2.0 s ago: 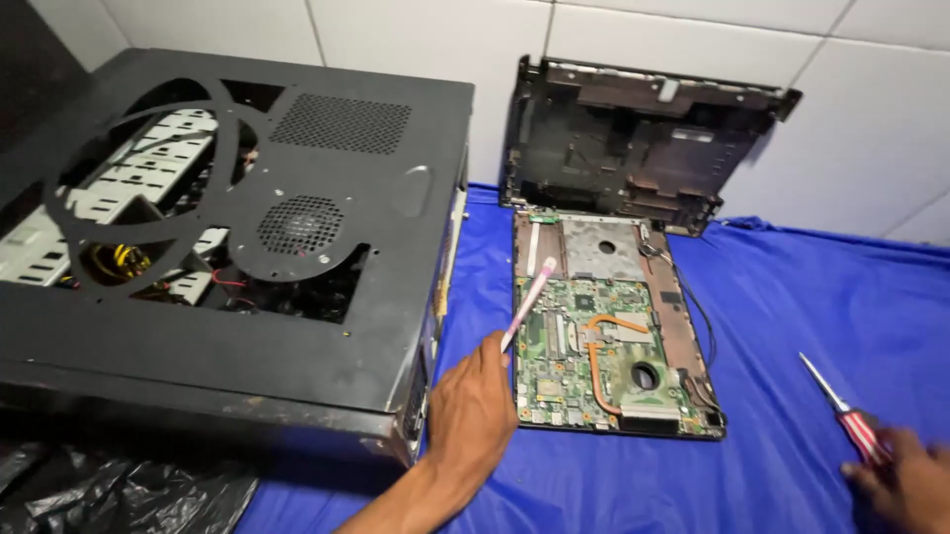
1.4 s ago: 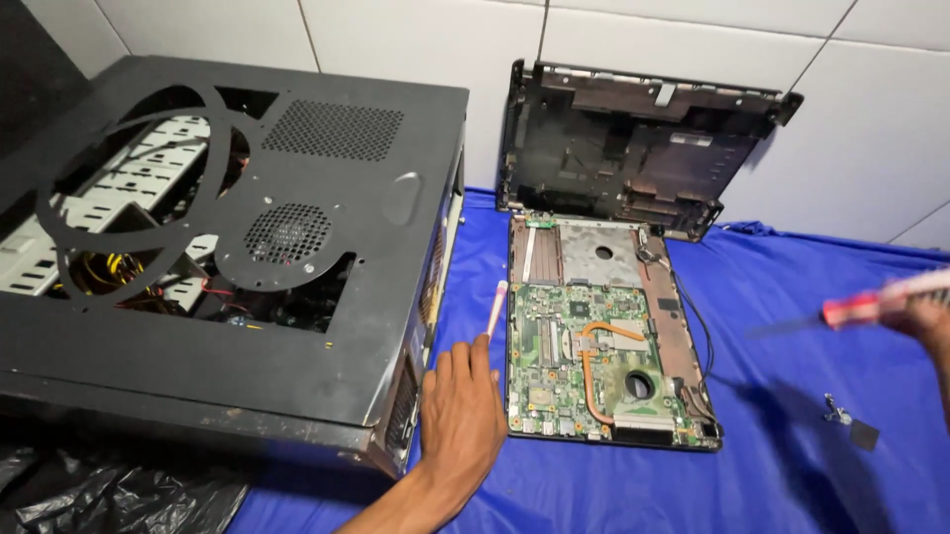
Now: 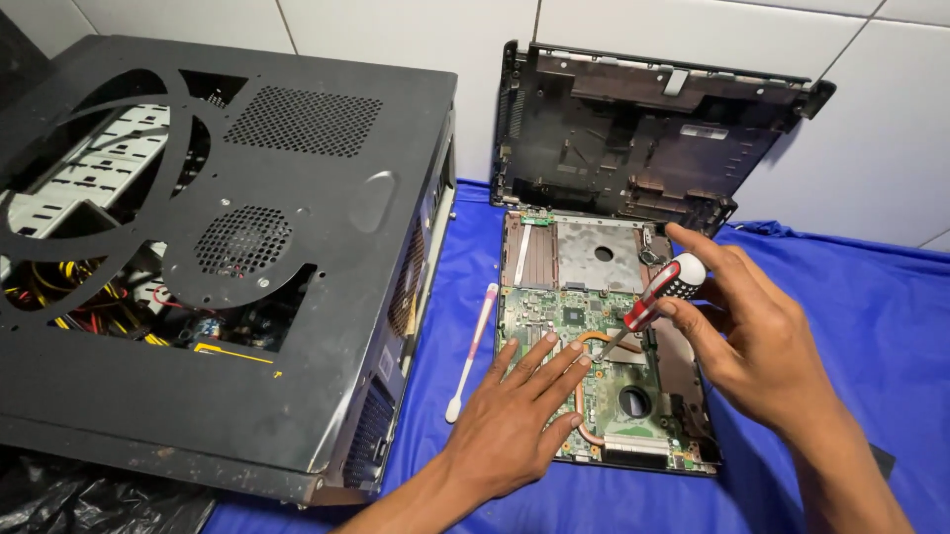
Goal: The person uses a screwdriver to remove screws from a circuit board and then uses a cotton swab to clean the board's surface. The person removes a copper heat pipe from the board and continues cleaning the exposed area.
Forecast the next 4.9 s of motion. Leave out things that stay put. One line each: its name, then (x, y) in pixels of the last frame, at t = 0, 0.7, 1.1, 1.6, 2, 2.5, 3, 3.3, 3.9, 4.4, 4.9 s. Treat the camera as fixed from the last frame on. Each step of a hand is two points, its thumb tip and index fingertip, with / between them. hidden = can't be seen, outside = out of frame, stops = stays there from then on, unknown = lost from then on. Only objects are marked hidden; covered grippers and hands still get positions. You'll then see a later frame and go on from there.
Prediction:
right hand: (661, 307)/(672, 231) (658, 304)/(659, 255) (656, 308)/(657, 258) (663, 297)/(664, 261) (682, 290)/(669, 262) (672, 296)/(676, 269) (668, 303)/(678, 274) (675, 300)/(682, 272) (663, 308)/(683, 278) (674, 296)/(678, 271) (668, 302)/(691, 279)

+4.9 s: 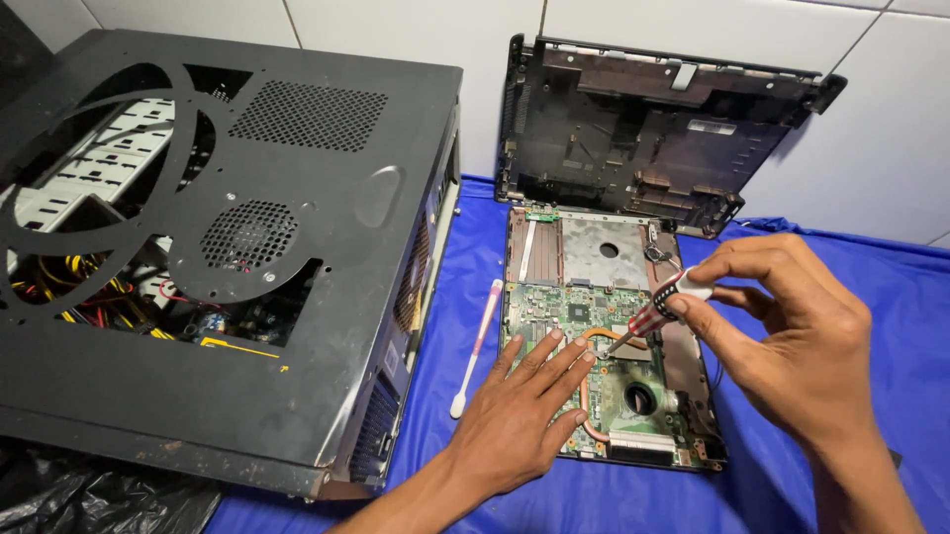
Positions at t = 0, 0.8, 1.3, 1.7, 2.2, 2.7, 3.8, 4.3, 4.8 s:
stars-and-stripes handled screwdriver: (652, 314) (649, 313) (650, 313) (645, 308) (643, 307) (643, 282) (651, 293) (615, 295) (614, 293)
left hand: (583, 413)/(592, 356) (583, 414)/(592, 356) (583, 415)/(592, 356) (583, 414)/(592, 357) (583, 415)/(591, 357) (583, 414)/(592, 357) (579, 410)/(568, 341) stops
right hand: (675, 298)/(698, 275) (685, 294)/(695, 280) (674, 302)/(700, 281) (673, 301)/(684, 273) (660, 313)/(662, 256) (666, 286)/(700, 225) (666, 293)/(689, 235) (632, 300)/(657, 244) (633, 298)/(657, 241)

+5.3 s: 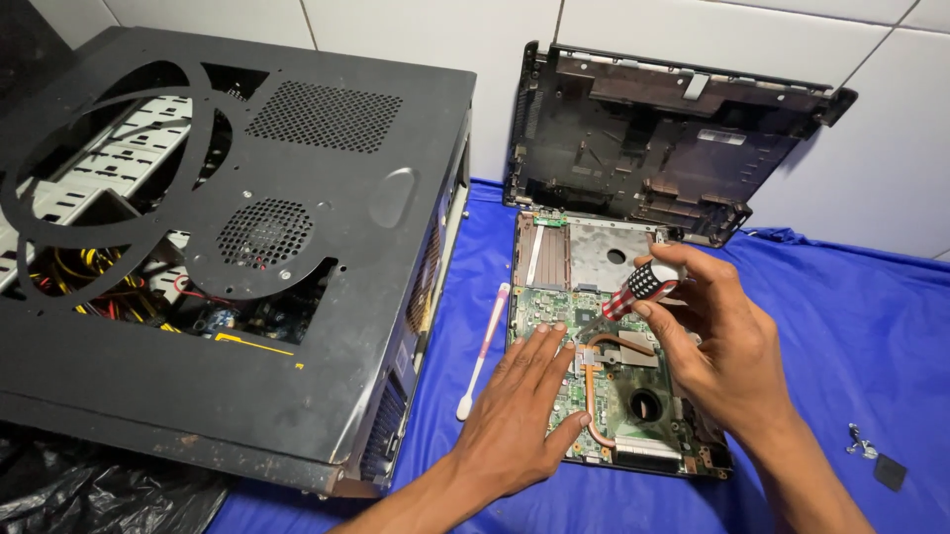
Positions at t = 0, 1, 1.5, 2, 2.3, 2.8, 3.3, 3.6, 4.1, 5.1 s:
stars-and-stripes handled screwdriver: (622, 301) (614, 297) (624, 304) (613, 284) (610, 282) (615, 284) (609, 287) (665, 304) (617, 335) (617, 337)
left hand: (586, 415)/(573, 344) (585, 417)/(571, 346) (574, 379)/(568, 321) (617, 309)/(615, 280) (612, 306)/(599, 292) (615, 298)/(619, 263) (603, 297)/(601, 265) (553, 349)/(573, 329) (543, 372)/(567, 362) (545, 375)/(566, 364)
right hand: (642, 307)/(661, 254) (653, 277)/(640, 241) (658, 296)/(612, 249) (616, 279)/(606, 242) (610, 285)/(605, 236) (635, 281)/(609, 224) (607, 292)/(601, 233) (657, 301)/(684, 219) (618, 332)/(624, 270) (618, 334)/(621, 272)

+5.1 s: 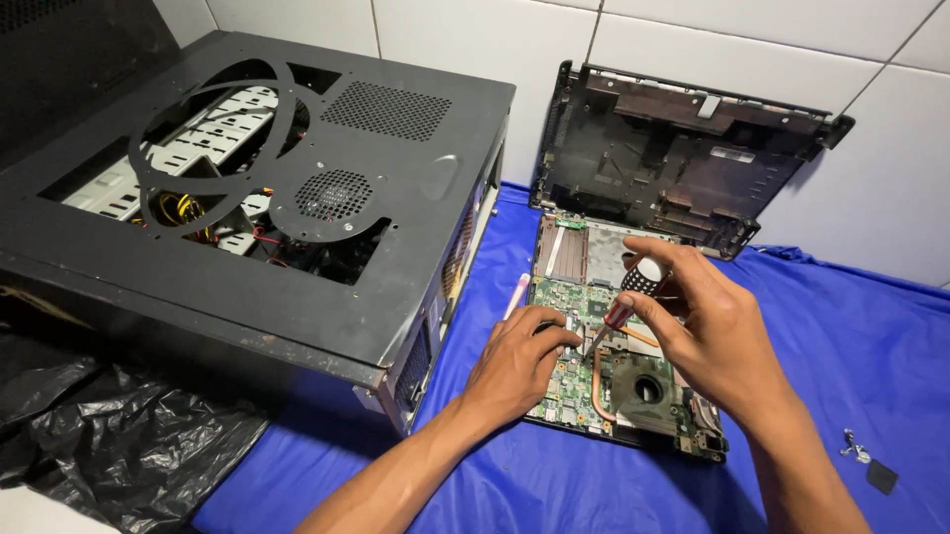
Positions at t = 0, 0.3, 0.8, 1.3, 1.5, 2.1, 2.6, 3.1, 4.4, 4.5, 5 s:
stars-and-stripes handled screwdriver: (622, 306) (625, 307) (620, 310) (623, 299) (633, 299) (574, 479) (492, 522) (550, 448) (614, 299) stops
left hand: (556, 349)/(576, 341) (555, 348)/(577, 341) (559, 348)/(578, 340) (602, 319)/(611, 311) (611, 318)/(626, 289) (607, 355)/(625, 321) (502, 479)/(528, 468) (527, 430)/(549, 422) (603, 328)/(618, 307) (604, 329)/(618, 304) (603, 328)/(613, 312)
right hand: (622, 300)/(628, 246) (624, 301)/(630, 247) (620, 302)/(619, 251) (612, 295)/(609, 260) (627, 300)/(606, 252) (608, 306)/(604, 275) (643, 312)/(634, 298) (673, 335)/(634, 312) (607, 303)/(611, 250) (607, 302)/(611, 251) (612, 297)/(614, 241)

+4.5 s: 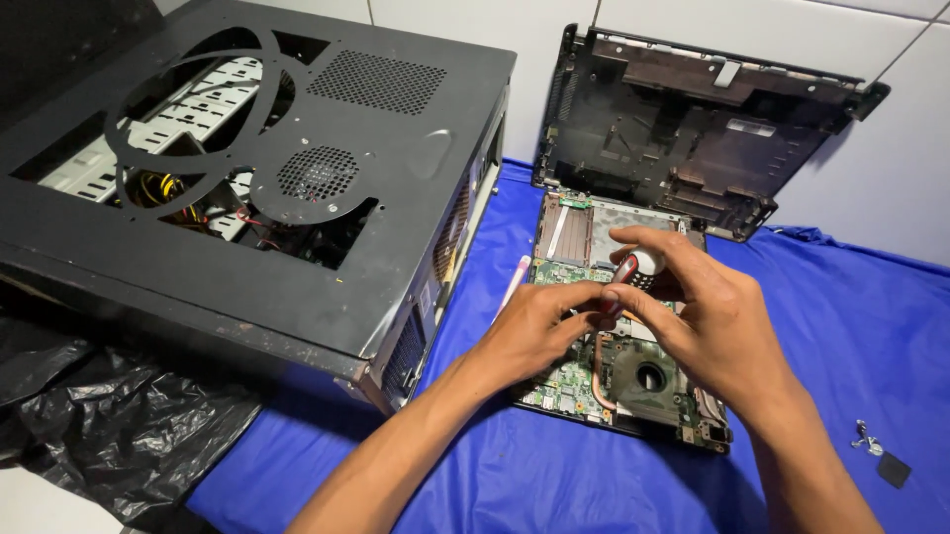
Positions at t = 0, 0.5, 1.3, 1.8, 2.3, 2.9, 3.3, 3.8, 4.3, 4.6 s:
stars-and-stripes handled screwdriver: (616, 289) (618, 295) (615, 293) (615, 295) (614, 299) (624, 274) (621, 269) (625, 274) stops
left hand: (607, 319)/(623, 293) (606, 319)/(617, 302) (621, 323)/(613, 295) (575, 323)/(585, 291) (542, 346)/(556, 327) (545, 339)/(558, 321) (544, 320)/(557, 314) (544, 337)/(558, 325) stops
right hand: (610, 293)/(615, 238) (616, 288)/(618, 228) (620, 279)/(619, 232) (642, 277)/(627, 229) (624, 294)/(629, 249) (652, 270)/(645, 224) (644, 262)/(636, 222) (641, 267)/(637, 226) (649, 261)/(636, 218) (652, 264)/(636, 227)

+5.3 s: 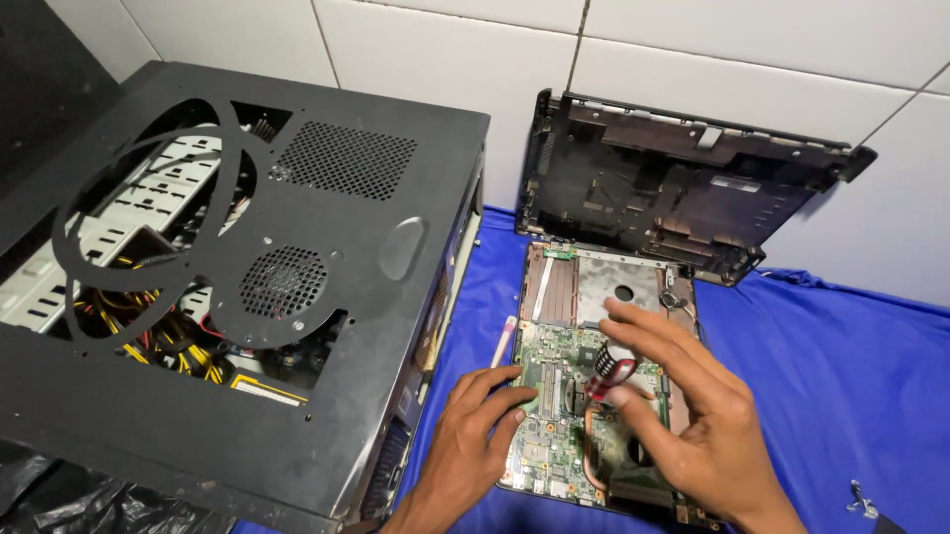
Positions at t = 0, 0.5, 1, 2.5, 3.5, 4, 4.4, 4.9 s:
stars-and-stripes handled screwdriver: (603, 381) (609, 385) (612, 387) (603, 387) (787, 394) (778, 415) (765, 414) (722, 390)
left hand: (519, 409)/(533, 393) (522, 413)/(536, 397) (523, 414)/(536, 399) (522, 412)/(535, 398) (503, 404)/(517, 374) (590, 428)/(593, 373) (583, 423)/(582, 373) (580, 423)/(589, 370)
right hand: (609, 387)/(605, 333) (626, 377)/(621, 337) (634, 376)/(621, 336) (610, 378)/(617, 338) (830, 359)/(867, 314) (828, 382)/(836, 358) (811, 383)/(812, 363) (765, 374)/(796, 333)

